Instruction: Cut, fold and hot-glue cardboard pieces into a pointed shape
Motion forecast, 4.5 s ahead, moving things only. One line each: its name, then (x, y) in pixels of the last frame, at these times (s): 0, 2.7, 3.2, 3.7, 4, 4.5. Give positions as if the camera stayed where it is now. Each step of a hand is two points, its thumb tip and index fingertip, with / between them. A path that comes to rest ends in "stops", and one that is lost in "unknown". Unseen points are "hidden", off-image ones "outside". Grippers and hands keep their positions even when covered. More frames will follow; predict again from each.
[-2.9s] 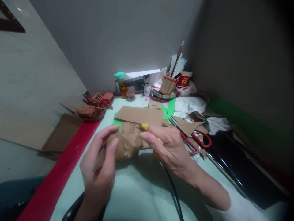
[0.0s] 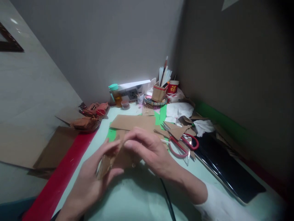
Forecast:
folded pointed cardboard piece: (118, 158) (125, 149) (120, 156) (120, 160) (115, 158) (81, 174)
right hand: (127, 140)/(121, 148) (137, 139)/(141, 144) (129, 149)/(137, 154) (128, 152)/(138, 158) (122, 152)/(131, 161) (136, 129)/(138, 146)

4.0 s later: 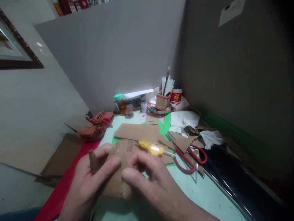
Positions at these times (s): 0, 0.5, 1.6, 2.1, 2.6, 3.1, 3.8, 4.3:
folded pointed cardboard piece: (117, 174) (83, 194) (112, 155) (119, 142) (128, 145) (124, 145) (118, 158) (121, 152)
left hand: (123, 157)/(124, 152) (75, 158)/(83, 166) unknown
right hand: (124, 168)/(133, 179) (137, 144)/(140, 161) (119, 145)/(120, 134) (127, 129)/(128, 116) (146, 137)/(133, 130) (139, 131)/(134, 128) (140, 147)/(134, 149) (137, 141)/(133, 135)

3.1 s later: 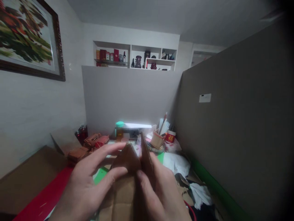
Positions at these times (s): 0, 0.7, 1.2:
folded pointed cardboard piece: (126, 183) (121, 195) (120, 190)
left hand: (123, 165)/(124, 146) (113, 171)/(119, 173) (92, 145)/(99, 143)
right hand: (139, 171)/(135, 167) (136, 188)/(131, 188) (135, 181)/(132, 174)

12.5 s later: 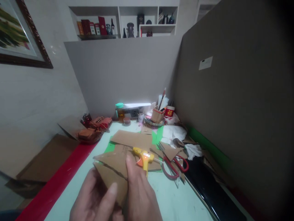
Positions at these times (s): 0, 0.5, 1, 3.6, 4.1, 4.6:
folded pointed cardboard piece: (115, 173) (117, 174) (113, 168) hidden hidden (104, 182)
yellow hot glue gun: (145, 157) (145, 157) (145, 157) (145, 157) (145, 157) (139, 157)
right hand: (124, 196)/(130, 158) (129, 198)/(135, 156) (134, 179)/(125, 159) (146, 163)/(145, 161) (197, 152)/(189, 161) (139, 168)/(144, 153)

